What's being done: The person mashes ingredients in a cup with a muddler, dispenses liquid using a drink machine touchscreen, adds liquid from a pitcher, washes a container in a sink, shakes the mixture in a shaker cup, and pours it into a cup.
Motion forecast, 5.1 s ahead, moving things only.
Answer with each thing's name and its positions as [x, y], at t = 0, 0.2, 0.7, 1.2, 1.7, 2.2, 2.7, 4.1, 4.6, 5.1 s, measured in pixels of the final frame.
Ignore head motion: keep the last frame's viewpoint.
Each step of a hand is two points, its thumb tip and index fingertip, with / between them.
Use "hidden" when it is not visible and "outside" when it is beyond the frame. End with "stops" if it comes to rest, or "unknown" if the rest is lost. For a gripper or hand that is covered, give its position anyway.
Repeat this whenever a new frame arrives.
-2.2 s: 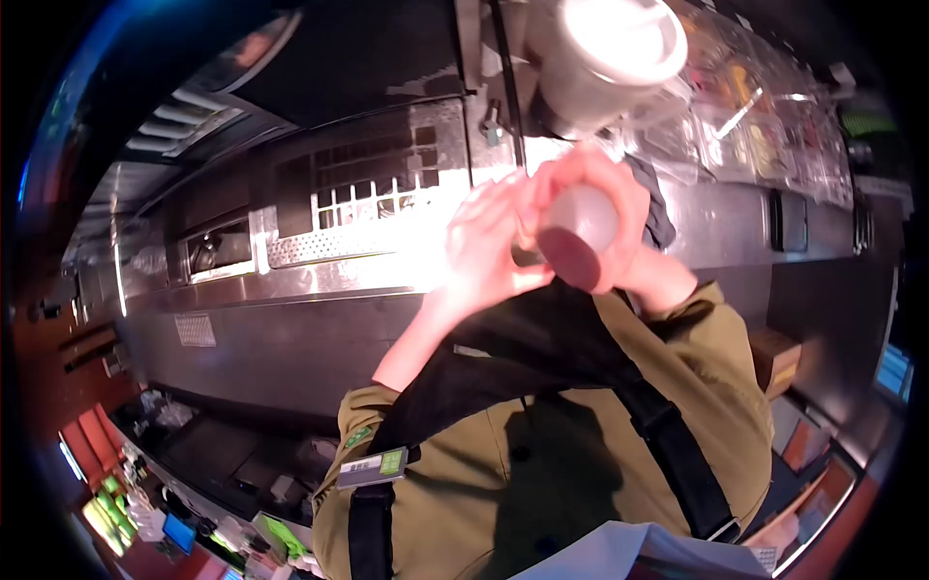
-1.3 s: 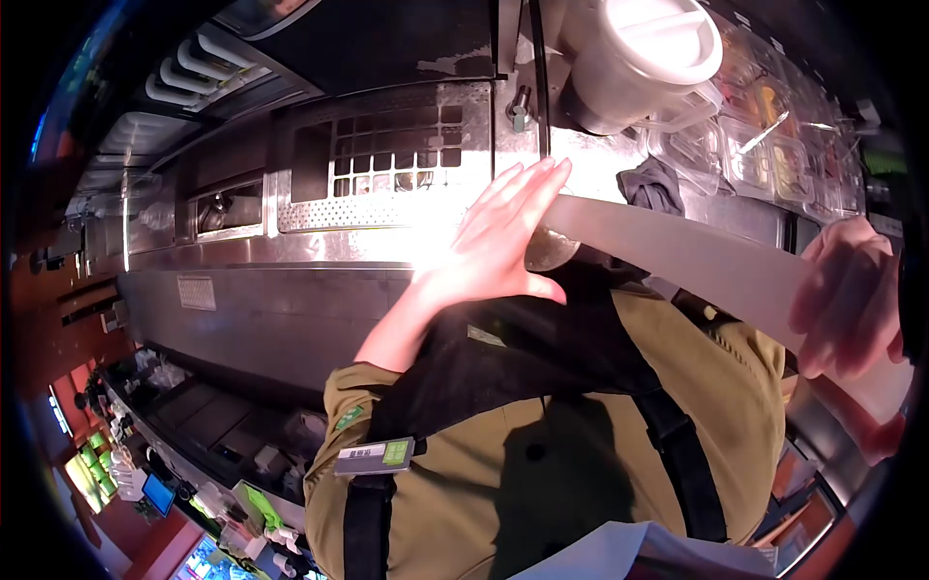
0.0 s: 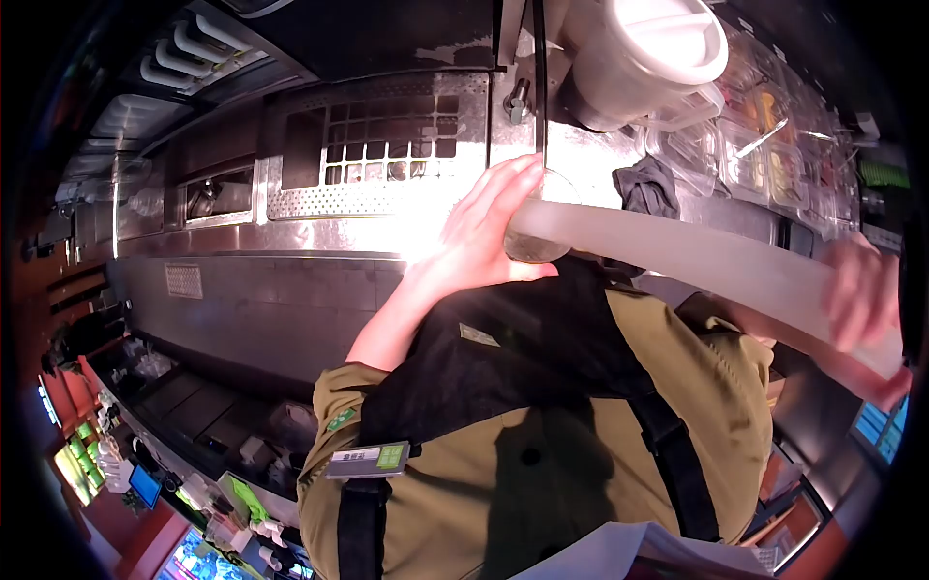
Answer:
translucent white muddler: [690, 252] [595, 218] [611, 222] [592, 214] [577, 223] [598, 247] [642, 233] hidden hidden hidden
clear plastic shaker cup: [540, 229] [537, 227] [541, 228] [540, 233] [539, 235] [537, 237] [532, 233] [342, 290] [323, 378] [236, 349]
right hand: [874, 416]/[874, 351] [627, 279]/[620, 191] [633, 313]/[634, 226] [619, 280]/[615, 193] [606, 261]/[611, 213] [635, 290]/[637, 240] [887, 321]/[850, 210] [515, 218]/[516, 206] [464, 216]/[462, 208] [387, 233]/[383, 227]

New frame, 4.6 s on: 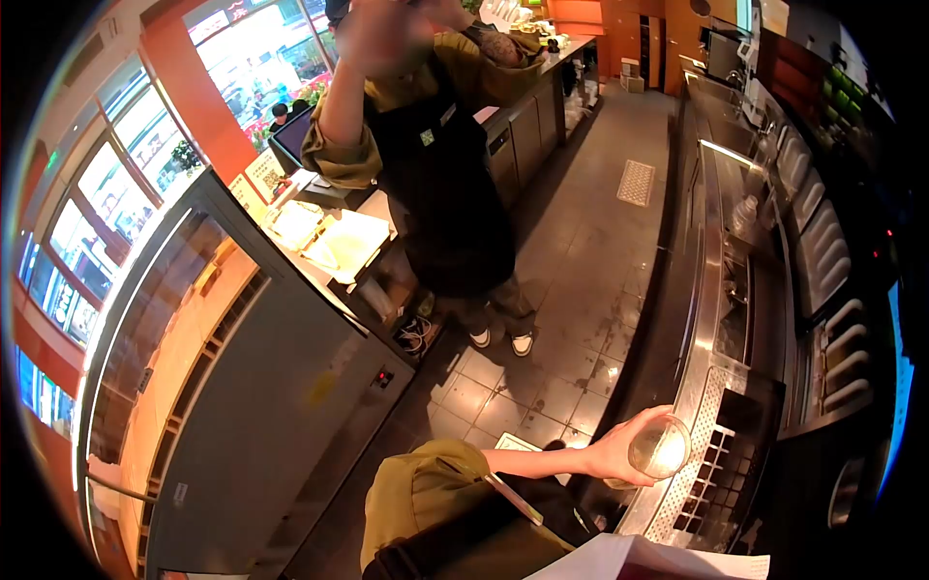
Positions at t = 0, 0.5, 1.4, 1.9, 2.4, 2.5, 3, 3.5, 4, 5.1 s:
clear plastic shaker cup: [653, 449] [693, 367] [721, 365] [724, 364] [724, 366] [725, 365] [721, 360] stops
left hand: [648, 484]/[670, 404] [679, 398]/[706, 335] [706, 387]/[743, 343] [708, 383]/[744, 342] [707, 384]/[746, 339] [708, 382]/[746, 338] [706, 379]/[739, 334] stops
right hand: [654, 535]/[661, 535] [682, 492]/[688, 492] unknown

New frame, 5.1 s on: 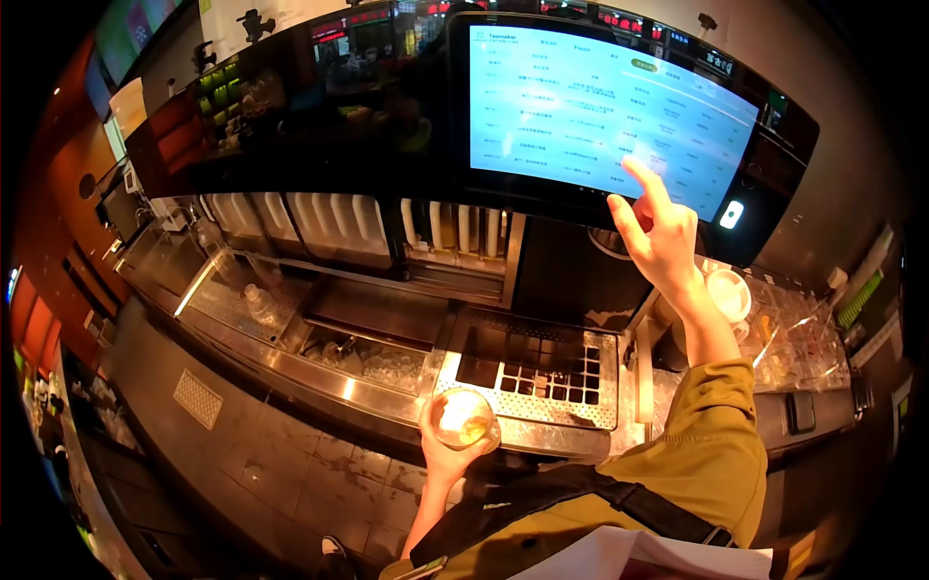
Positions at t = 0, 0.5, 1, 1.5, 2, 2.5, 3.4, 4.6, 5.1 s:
clear plastic shaker cup: [464, 420] [474, 419] [472, 419] [486, 415] [495, 407] [496, 406] [496, 403] [505, 390] [505, 388]
left hand: [487, 440]/[430, 398] [498, 441]/[443, 394] [496, 441]/[440, 394] [510, 439]/[461, 389] [516, 430]/[474, 382] [515, 429]/[474, 380] [516, 426]/[476, 377] [521, 414]/[490, 362] [520, 410]/[491, 361]
right hand: [612, 199]/[624, 172] [621, 215]/[636, 171] [613, 226]/[630, 177] [628, 220]/[641, 176] [596, 140]/[608, 118] [545, 158]/[561, 137] [552, 139]/[586, 81] [679, 148]/[721, 122] [699, 149]/[735, 123]

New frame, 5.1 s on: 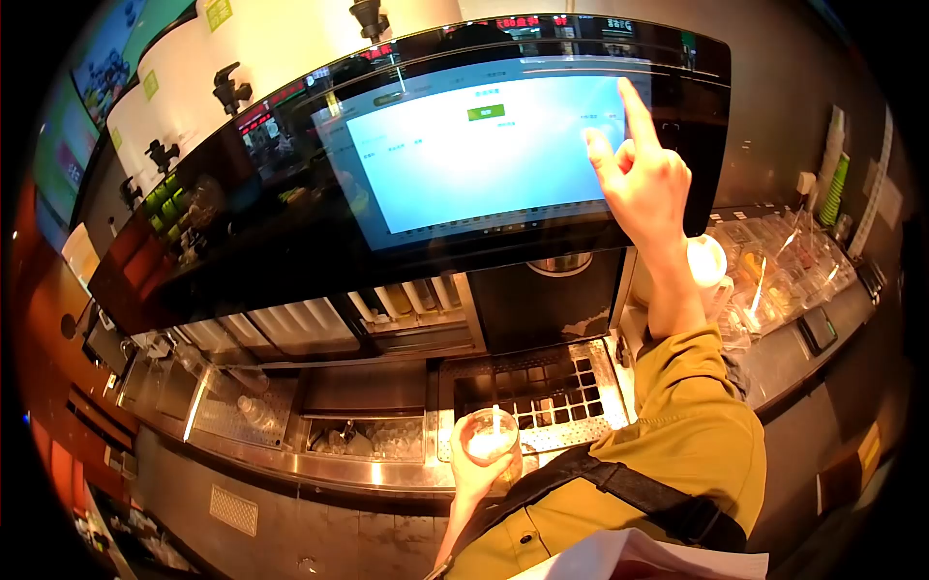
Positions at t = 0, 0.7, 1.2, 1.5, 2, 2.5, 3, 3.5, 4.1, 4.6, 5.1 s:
right hand: [590, 139]/[623, 89] [481, 149]/[496, 88] [472, 150]/[488, 81] [485, 146]/[508, 81] [530, 203]/[536, 148] [588, 239]/[600, 190] [638, 234]/[643, 195] [649, 231]/[655, 189] [399, 156]/[383, 101] [434, 186]/[424, 134] [373, 220]/[349, 176]

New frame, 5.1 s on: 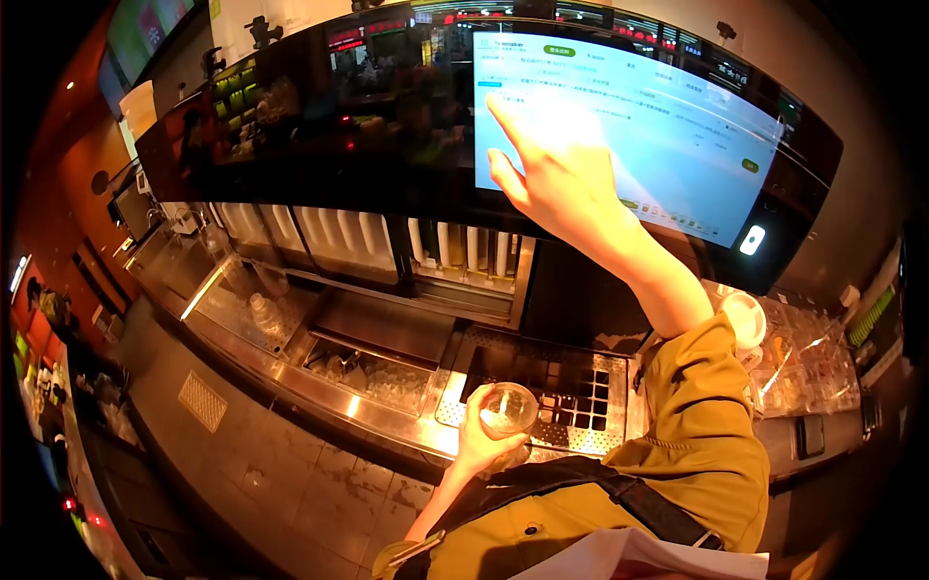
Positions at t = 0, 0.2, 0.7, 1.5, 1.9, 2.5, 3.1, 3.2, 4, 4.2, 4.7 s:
clear plastic shaker cup: [508, 416] [507, 416] [508, 416] [510, 414] [548, 426] [552, 422] [552, 423] [552, 423] [555, 413] [548, 401] [578, 370]
right hand: [503, 155]/[497, 104] [485, 151]/[481, 99] [545, 139]/[554, 87] [586, 223]/[594, 170] [608, 236]/[642, 177] [630, 225]/[681, 168] [594, 196]/[627, 132] [594, 211]/[632, 145] [634, 268]/[671, 214] [678, 251]/[722, 212] [731, 233]/[762, 204]

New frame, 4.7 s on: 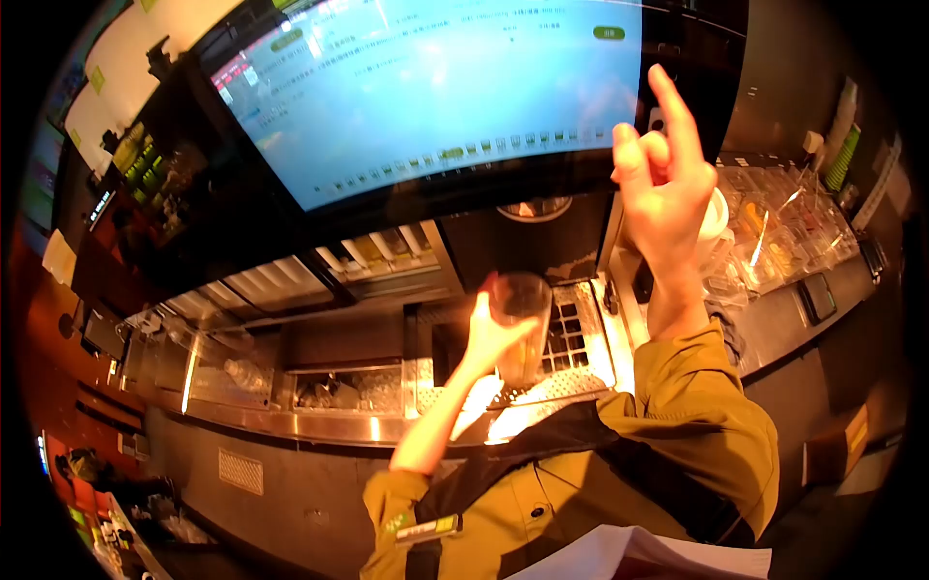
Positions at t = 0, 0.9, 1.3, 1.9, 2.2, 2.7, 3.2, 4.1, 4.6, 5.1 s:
clear plastic shaker cup: [520, 328] [536, 255] [535, 268] [532, 286] [540, 233] [541, 252] [542, 257] [536, 268] stops
left hand: [535, 327]/[495, 273] [563, 230]/[517, 196] [564, 231]/[516, 196] [568, 231]/[517, 195] [568, 230]/[516, 194] [562, 230]/[516, 192] [565, 234]/[511, 197] [558, 253]/[493, 223] [556, 264]/[493, 239] [555, 265]/[494, 239]
right hand: [612, 133]/[647, 76] [608, 159]/[617, 88] [499, 191]/[484, 120] [480, 218]/[480, 137] [507, 265]/[502, 195] [561, 384]/[557, 368] stops

